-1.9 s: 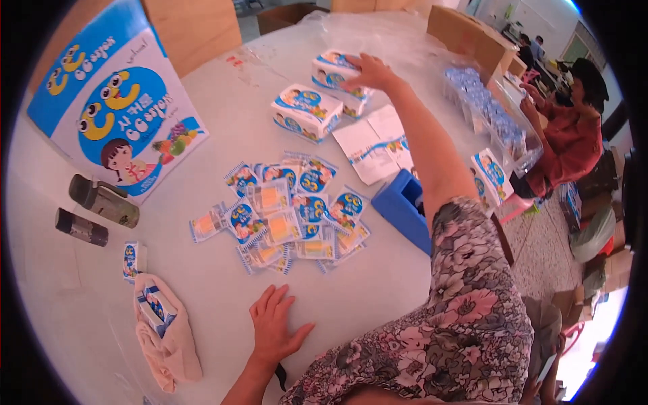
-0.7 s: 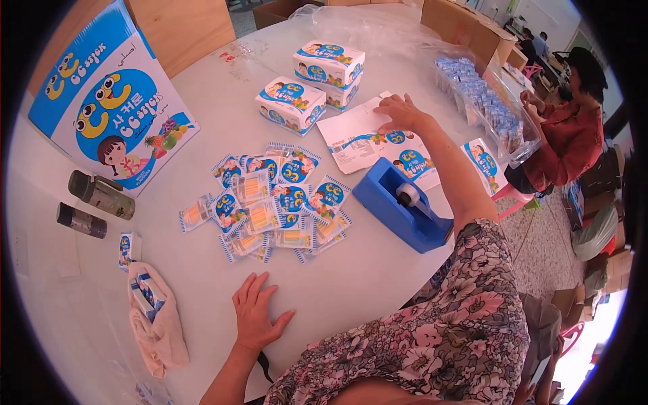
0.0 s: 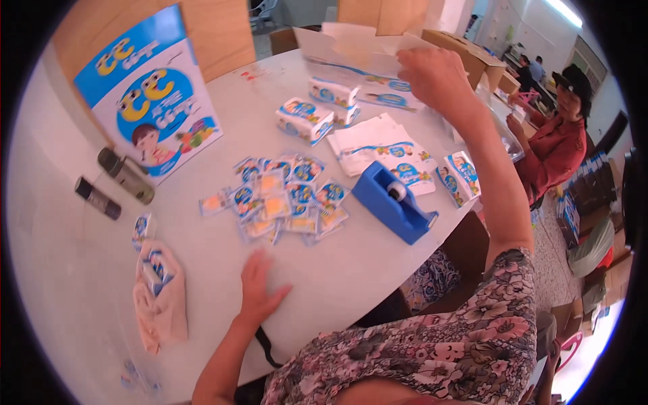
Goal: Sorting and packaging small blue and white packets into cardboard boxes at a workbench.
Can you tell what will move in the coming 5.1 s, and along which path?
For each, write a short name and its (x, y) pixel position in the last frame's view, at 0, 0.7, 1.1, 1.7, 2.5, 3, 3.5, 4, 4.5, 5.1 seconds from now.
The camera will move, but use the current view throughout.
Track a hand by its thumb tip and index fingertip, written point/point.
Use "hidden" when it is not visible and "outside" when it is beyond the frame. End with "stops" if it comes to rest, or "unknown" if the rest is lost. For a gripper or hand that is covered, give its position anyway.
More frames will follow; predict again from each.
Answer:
printed carton with flip lid: (362, 67) (208, 302) (250, 301) (260, 302) (276, 294) (193, 290) (217, 282) (198, 281) stops
bunch of blue and white packets: hidden hidden hidden hidden hidden hidden hidden hidden (339, 237) (315, 309)
left hand: (288, 288)/(268, 260) (255, 315)/(193, 295) (282, 323)/(211, 295) (278, 328)/(259, 300) (258, 291)/(240, 268) (246, 327)/(244, 324) (240, 327)/(240, 316) (289, 315)/(285, 302) (301, 283)/(284, 262) (311, 325)/(305, 309)
right hand: (413, 79)/(401, 72) (250, 312)/(242, 314) (274, 312)/(263, 305) (294, 275)/(286, 256) (280, 277)/(268, 256) (285, 314)/(241, 307) (285, 249)/(282, 226) (329, 257)/(310, 243) (347, 250)/(343, 240) (328, 305)/(327, 296)

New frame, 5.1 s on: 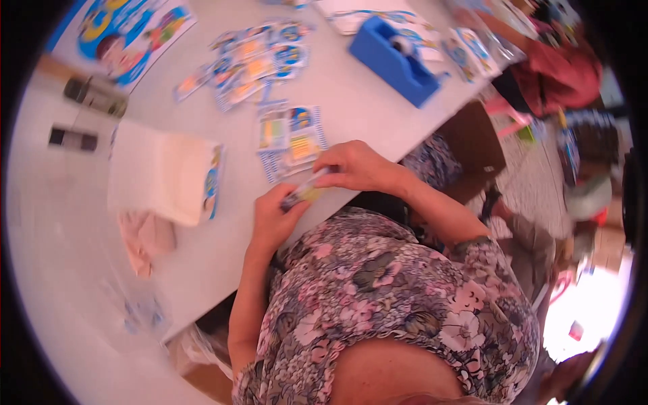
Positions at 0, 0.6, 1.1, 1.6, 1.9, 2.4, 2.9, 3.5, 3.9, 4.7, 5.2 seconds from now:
large brown cardboard box of packets: (456, 157) (438, 156) (438, 156) (452, 163) (445, 158) (434, 153) (433, 154) (456, 152) stops
bunch of blue and white packets: (307, 188) (275, 184) (255, 173) (219, 175) (204, 182) (208, 175) (213, 181) (294, 198) (270, 195) (260, 193) (269, 195)
blue and white packet: hidden hidden hidden hidden hidden hidden hidden hidden (313, 120) (467, 243) (427, 214)
left hand: (305, 209)/(296, 189) (267, 196)/(259, 192) (247, 186)/(243, 175) (207, 186)/(204, 165) (198, 190)/(206, 178) (204, 189)/(204, 162) (220, 198)/(211, 171) (295, 205)/(292, 195) (274, 206)/(271, 195) (259, 196)/(256, 184) (265, 201)/(263, 186)
right hand: (321, 180)/(319, 171) (457, 180)/(456, 183) (382, 205)/(390, 199) (472, 199)/(486, 188) (404, 224)/(404, 216) (383, 205)/(385, 197) (386, 205)/(390, 203) (290, 126)/(265, 117) (332, 140)/(325, 134) (468, 256)/(466, 255) (429, 223)/(423, 219)

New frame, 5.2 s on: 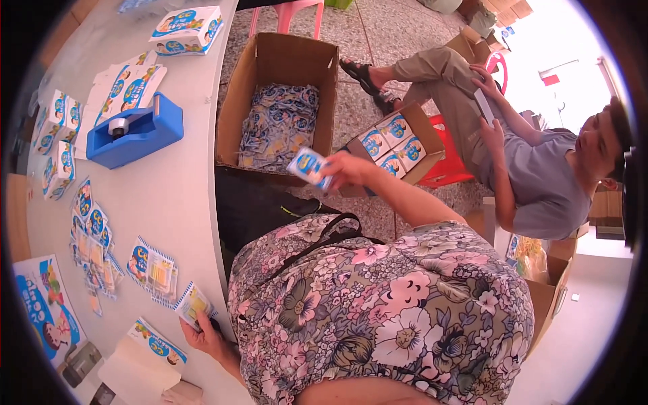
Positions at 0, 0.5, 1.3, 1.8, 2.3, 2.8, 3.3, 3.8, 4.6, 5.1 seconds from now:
bunch of blue and white packets: (194, 305) (202, 290) (211, 295) (203, 292) (196, 294) (191, 285) (184, 286) (178, 289) (189, 285) (185, 287)
blue and white packet: (312, 168) (276, 163) hidden hidden hidden hidden hidden hidden hidden hidden
blue and white packet: (140, 260) (140, 260) (140, 260) (140, 260) (169, 268) hidden hidden hidden hidden hidden
left hand: (196, 312)/(185, 304) (207, 301)/(201, 298) (218, 296)/(205, 305) (212, 298)/(201, 308) (205, 296)/(187, 305) (205, 291)/(188, 297) (198, 293)/(178, 300) (200, 294)/(175, 301) (209, 291)/(177, 296) (206, 293)/(176, 299)
right hand: (321, 173)/(315, 173) (287, 169)/(280, 168) (168, 266)/(142, 263) (184, 273)/(168, 277) (176, 264)/(160, 265) (122, 260)/(115, 260) (154, 275)/(150, 275) (143, 276)/(138, 271) (100, 252)/(93, 250) (116, 231)/(111, 240)

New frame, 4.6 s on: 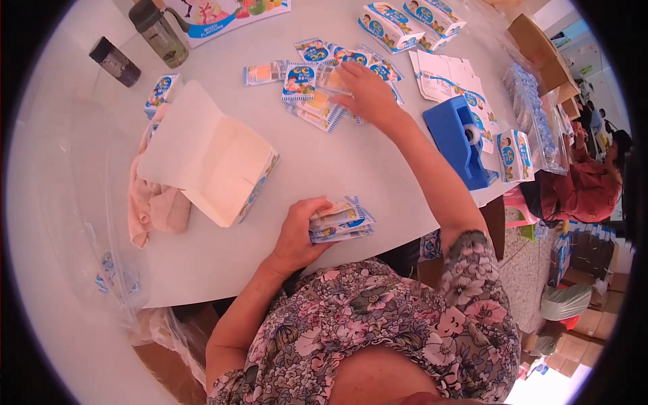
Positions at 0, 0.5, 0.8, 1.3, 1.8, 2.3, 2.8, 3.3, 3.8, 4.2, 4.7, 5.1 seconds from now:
bunch of blue and white packets: (341, 221) (341, 217) (340, 220) (341, 221) (342, 220) (341, 213) (342, 221) (343, 212) (344, 219) (334, 219) (348, 189) (349, 199)
blue and white packet: (300, 80) (300, 80) (300, 80) (300, 80) (300, 80) (300, 80) (322, 191) (336, 189) hidden hidden hidden hidden
left hand: (335, 241)/(329, 209) (334, 239)/(328, 210) (337, 237)/(332, 208) (339, 237)/(329, 202) (339, 240)/(327, 201) (337, 243)/(327, 201) (337, 241)/(326, 199) (340, 243)/(329, 200) (342, 246)/(326, 197) (336, 242)/(311, 178) (351, 233)/(311, 157) (352, 235)/(324, 169)
right hand: (337, 94)/(336, 83) (369, 122)/(359, 114) (367, 140)/(360, 133) (340, 175)/(337, 171) (335, 166)/(332, 159) (330, 147)/(319, 143) (333, 172)/(325, 165) (349, 95)/(352, 96) (340, 102)/(342, 95) (342, 248)/(319, 204) (342, 227)/(356, 170) (346, 236)/(360, 178)

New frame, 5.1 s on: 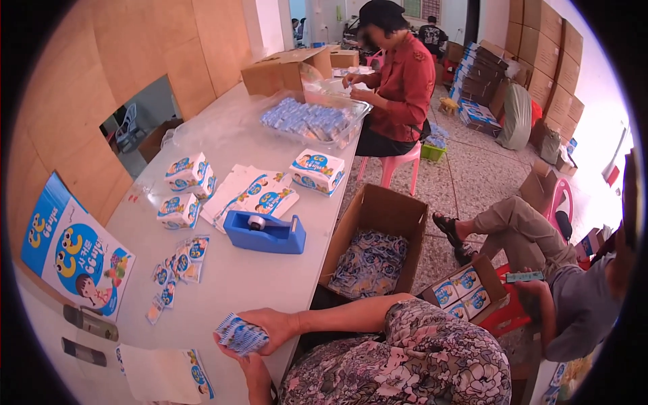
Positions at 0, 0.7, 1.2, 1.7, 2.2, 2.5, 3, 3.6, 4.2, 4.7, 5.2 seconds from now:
printed carton with flip lid: (167, 375) (169, 370) (179, 350) (193, 349) (179, 381) (184, 378) (169, 376) stops
bunch of blue and white packets: (241, 335) (264, 313) (184, 341) (212, 347) (194, 381) (198, 378) (183, 378) stops
bunch of blue and white packets: hidden hidden hidden hidden (157, 308) (180, 325) (234, 324) (246, 336) (250, 338) (246, 332) (245, 339)
blue and white packet: hidden hidden hidden hidden hidden (176, 285) (221, 291) (222, 283) hidden hidden hidden
left hand: (257, 352)/(217, 333) (213, 386)/(169, 391) (235, 358)/(186, 366) (237, 358)/(189, 366) (224, 393)/outside (230, 391)/outside (222, 393)/(187, 404) (249, 346)/(234, 337) (254, 344)/(245, 342) (249, 342)/(239, 339) (248, 345)/(236, 342)
right hand: (262, 354)/(230, 320) (282, 314)/(250, 299) (206, 356)/(180, 328) (200, 336)/(193, 326) (155, 296)/(153, 282) (184, 320)/(174, 303) (251, 305)/(231, 290) (234, 284)/(228, 273) (245, 297)/(230, 298) (232, 312)/(231, 309) (197, 275)/(195, 273)

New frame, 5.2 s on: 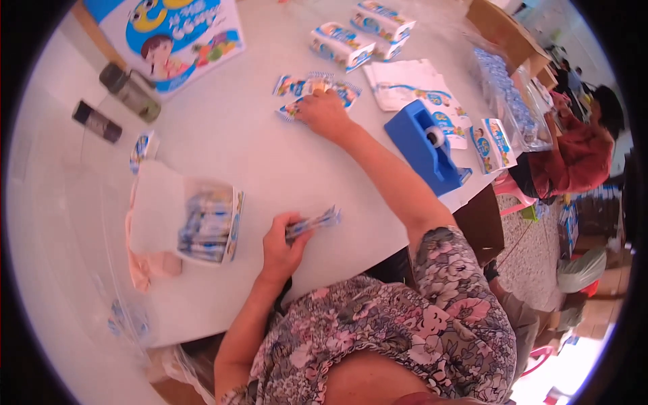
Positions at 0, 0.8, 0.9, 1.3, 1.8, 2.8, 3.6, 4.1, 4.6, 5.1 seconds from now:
bunch of blue and white packets: (312, 223) (314, 220) (316, 221) (316, 219) (322, 216) (319, 221) (316, 214) (318, 218) (306, 220) (414, 240)
blue and white packet: hidden (309, 95) (309, 95) (309, 95) (309, 95) (327, 104) (306, 194) hidden hidden hidden
blue and white packet: (290, 86) (290, 86) (290, 86) (290, 86) (290, 86) (290, 86) (284, 137) (311, 186) hidden hidden
left hand: (309, 229)/(300, 218) (311, 223)/(299, 213) (310, 227)/(299, 215) (310, 225)/(298, 214) (318, 232)/(308, 216) (321, 234)/(304, 214) (319, 238)/(301, 204) (320, 228)/(286, 182) (304, 233)/(299, 202) (400, 242)/(406, 216)
right hand: (306, 113)/(305, 109) (322, 189)/(320, 182) (316, 204)/(314, 194) (318, 181)/(312, 176) (356, 101)/(357, 96) (334, 112)/(336, 99) (300, 136)/(292, 131) (330, 184)/(313, 177) (409, 245)/(407, 242) (407, 249)/(411, 255)

